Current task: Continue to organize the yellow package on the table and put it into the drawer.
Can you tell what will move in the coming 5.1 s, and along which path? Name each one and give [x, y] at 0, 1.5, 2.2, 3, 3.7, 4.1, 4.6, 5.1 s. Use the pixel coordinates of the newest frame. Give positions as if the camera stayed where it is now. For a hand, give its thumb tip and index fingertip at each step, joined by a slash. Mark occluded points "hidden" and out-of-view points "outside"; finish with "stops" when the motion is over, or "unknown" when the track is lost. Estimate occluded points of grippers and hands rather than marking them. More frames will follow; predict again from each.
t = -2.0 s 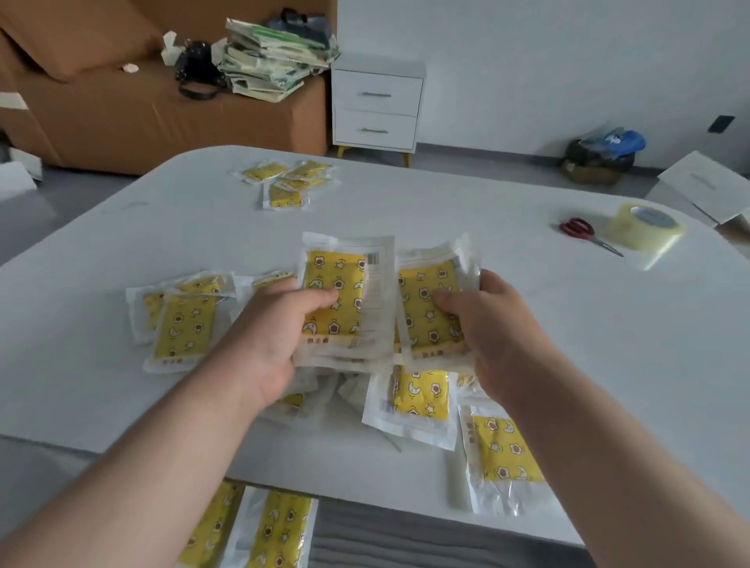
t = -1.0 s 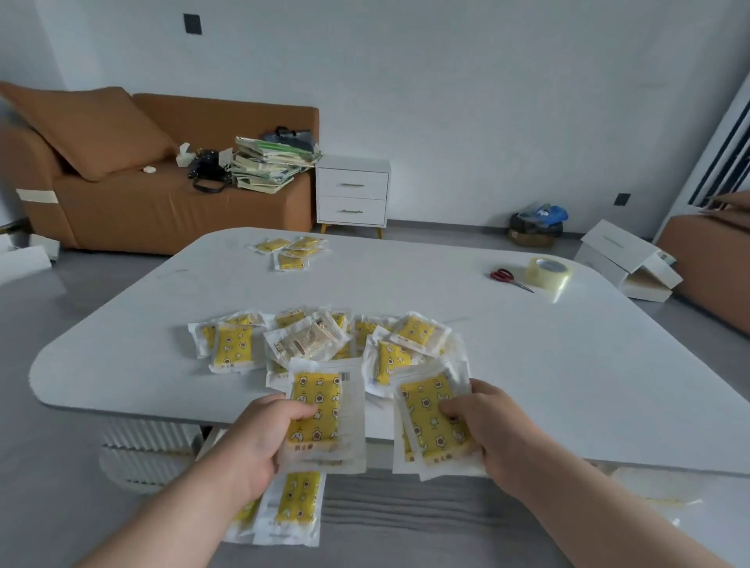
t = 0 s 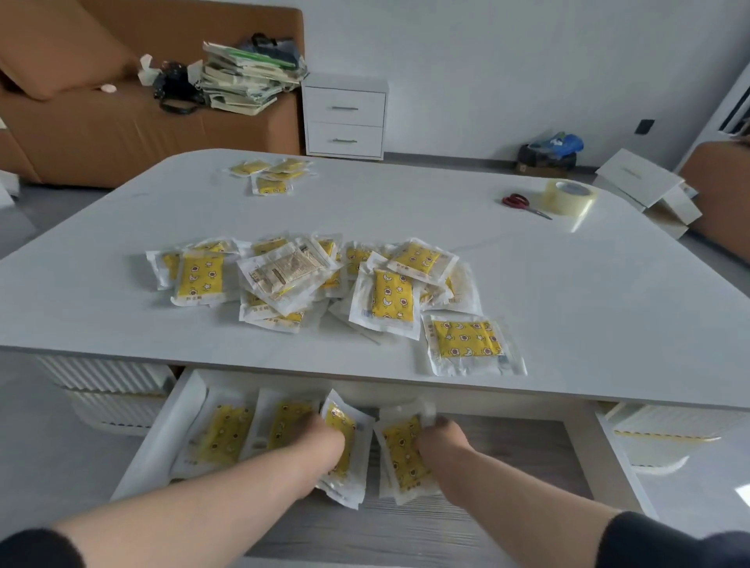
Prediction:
stack of yellow packets: [405, 453] [395, 450] stops
left hand: [319, 438]/[315, 425] [330, 493]/[350, 422] [348, 474]/[354, 416] [341, 464]/[350, 421] [355, 404]/[362, 394] [343, 322]/[353, 318] [256, 56]/[277, 62] unknown
right hand: [427, 438]/[420, 432] [410, 492]/[398, 436] [389, 493]/[387, 427] [386, 459]/[386, 418] [424, 431]/[414, 417] [400, 357]/[388, 351] [382, 86]/[361, 95] unknown

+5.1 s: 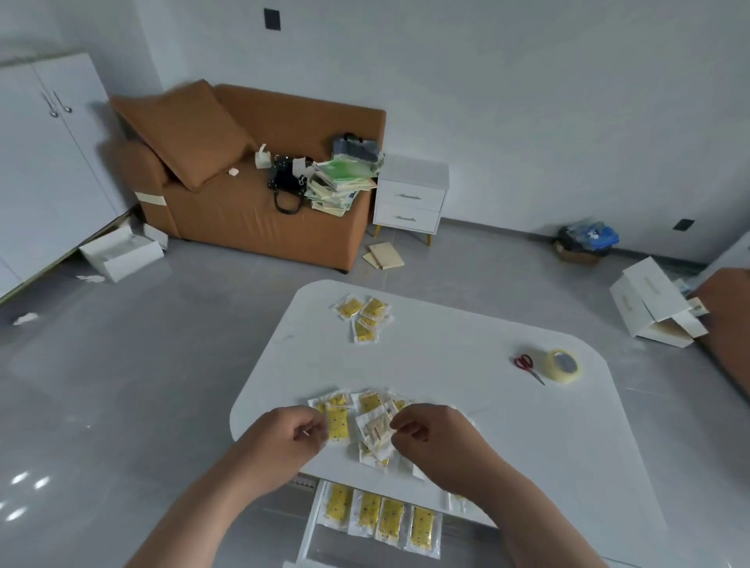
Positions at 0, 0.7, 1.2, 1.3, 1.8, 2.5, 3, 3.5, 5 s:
left hand: [324, 434]/[330, 441] [212, 417]/[209, 433] outside outside outside [112, 135]/[113, 134] [220, 110]/[220, 108] [302, 146]/[304, 146] [371, 309]/[385, 311]
right hand: [396, 434]/[385, 426] [296, 398]/[286, 393] [100, 362]/[84, 359] [62, 349]/[46, 345] [64, 278]/[62, 276] [162, 147]/[169, 150] [240, 128]/[247, 133] [313, 171]/[322, 177] [379, 321]/[386, 328]

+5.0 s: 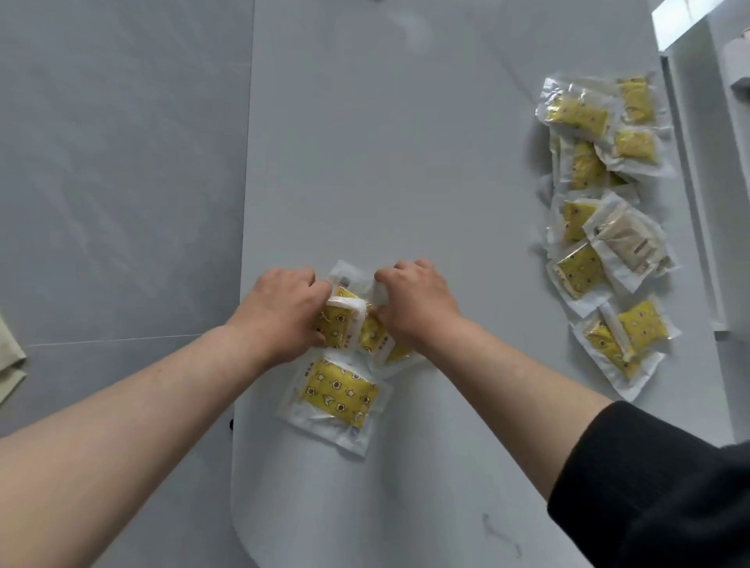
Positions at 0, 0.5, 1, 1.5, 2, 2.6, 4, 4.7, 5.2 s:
bunch of yellow packets: [339, 381] [351, 400] [350, 416] [345, 420] [312, 398] hidden hidden hidden hidden
bunch of yellow packets: [384, 334] [395, 328] [397, 341] [441, 355] [472, 373] hidden hidden hidden hidden
left hand: [330, 332]/[322, 290] [344, 401]/[338, 382] [319, 442]/[335, 393] [335, 415]/[333, 391] [310, 416]/[332, 387] unknown
right hand: [371, 300]/[379, 278] [413, 289]/[394, 291] [396, 345]/[373, 280] [440, 363]/[458, 337] [473, 374]/[466, 357] unknown

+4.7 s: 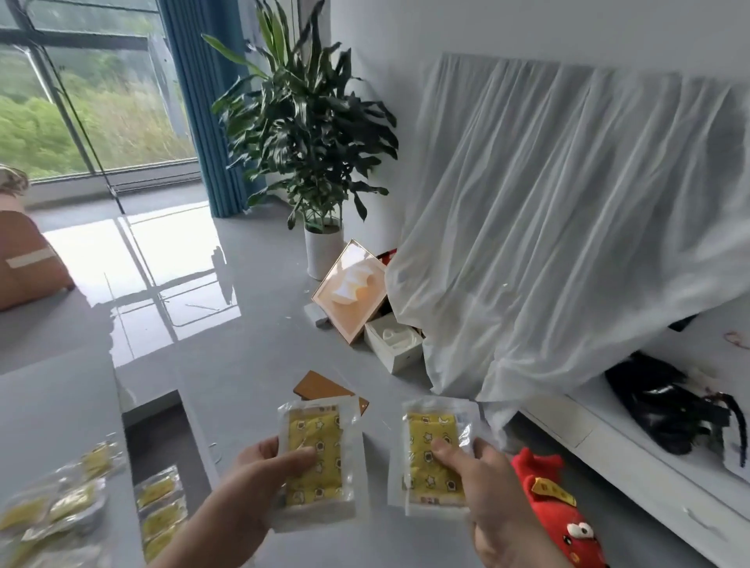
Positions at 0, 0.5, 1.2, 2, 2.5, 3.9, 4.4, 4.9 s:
bunch of yellow packets: [316, 458] [244, 359] [20, 372] outside [21, 487] [108, 435] [155, 439] [149, 454]
bunch of yellow packets: [436, 458] [338, 345] [111, 315] [24, 357] [40, 459] [108, 413] [151, 409] [145, 435]
left hand: [327, 472]/[326, 457] [262, 362]/[256, 372] [25, 368]/[33, 376] outside/[1, 423] [20, 484]/[23, 490] [105, 430]/[98, 440] [153, 431]/[151, 446] unknown
right hand: [431, 447]/[428, 441] [334, 342]/[332, 339] [109, 319]/[109, 323] [26, 363]/[22, 363] [31, 466]/[37, 465] [105, 414]/[101, 418] [146, 412]/[145, 412] [143, 434]/[138, 439]

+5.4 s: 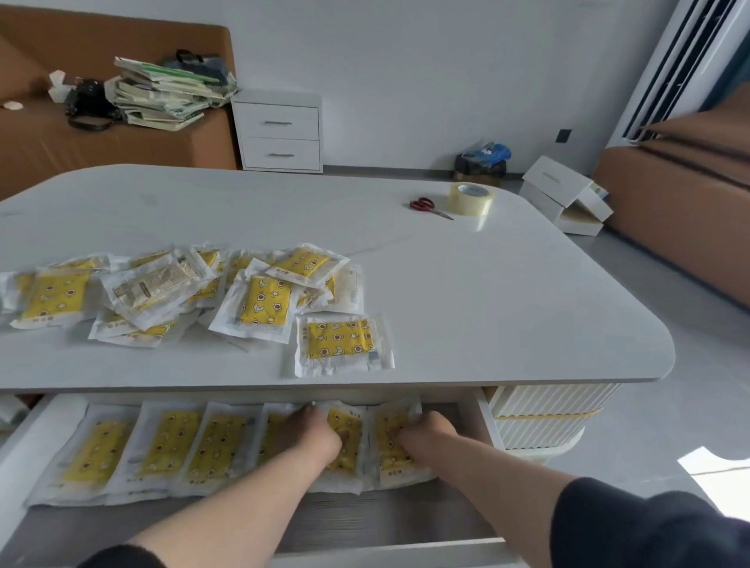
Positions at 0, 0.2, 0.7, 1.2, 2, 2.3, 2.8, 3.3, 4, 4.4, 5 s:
bunch of yellow packets: [395, 442] [394, 444] [390, 442] [387, 442] [379, 436] stops
yellow packet in white wrapper: [266, 301] [266, 301] [266, 301] [266, 301] [266, 301] [266, 301] [271, 299] [269, 306] [235, 311] [183, 299] [156, 287]
yellow packet in clear wrapper: [340, 340] [340, 340] [340, 340] [340, 340] [340, 340] [340, 340] [336, 341] [343, 345] [354, 345] [333, 274] [303, 258]
left hand: [327, 442]/[321, 431] [338, 434]/[322, 414] [334, 484]/[351, 418] [339, 469]/[345, 423] [336, 470]/[328, 450] [258, 318]/[242, 345] [258, 290]/[222, 299] [254, 300]/[230, 298] [224, 315]/[225, 312] [174, 301]/[182, 298] [112, 294]/[120, 296]
right hand: [399, 433]/[407, 434] [421, 429]/[422, 432] [399, 478]/[387, 422] [384, 465]/[388, 424] [378, 480]/[371, 458] [332, 369]/[326, 368] [331, 346]/[340, 326] [337, 353]/[351, 326] [350, 339]/[358, 327] [334, 271]/[338, 273] [296, 257]/[309, 266]

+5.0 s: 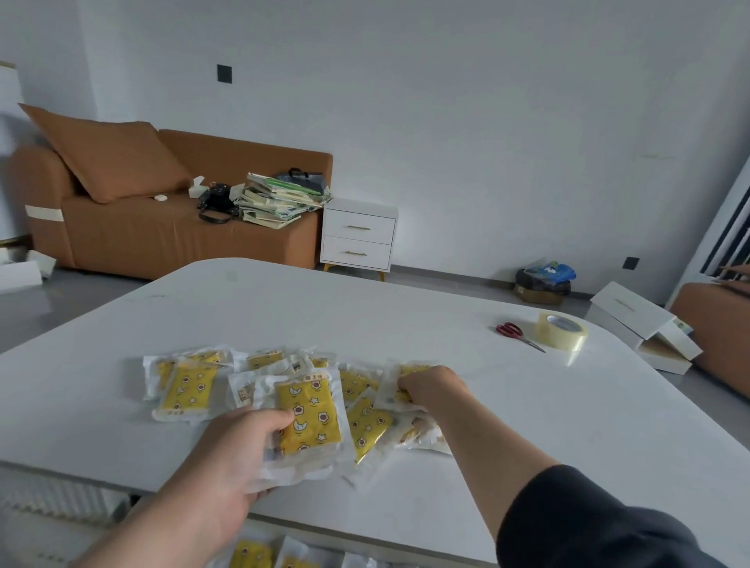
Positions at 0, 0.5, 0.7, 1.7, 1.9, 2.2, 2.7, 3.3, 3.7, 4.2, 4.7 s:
yellow packet in white wrapper: [307, 416] [310, 416] [313, 417] outside outside outside outside outside stops
yellow packet in clear wrapper: [410, 384] [423, 365] [439, 372] outside outside outside outside outside outside outside outside
left hand: [265, 415]/[272, 419] [299, 415]/[301, 417] [304, 417]/[306, 415] outside outside outside outside outside/[343, 558] outside/[379, 567] outside outside
right hand: [405, 383]/[416, 394] [420, 369]/[434, 365] [438, 376]/[442, 370] outside outside outside outside outside/[422, 566] outside outside outside

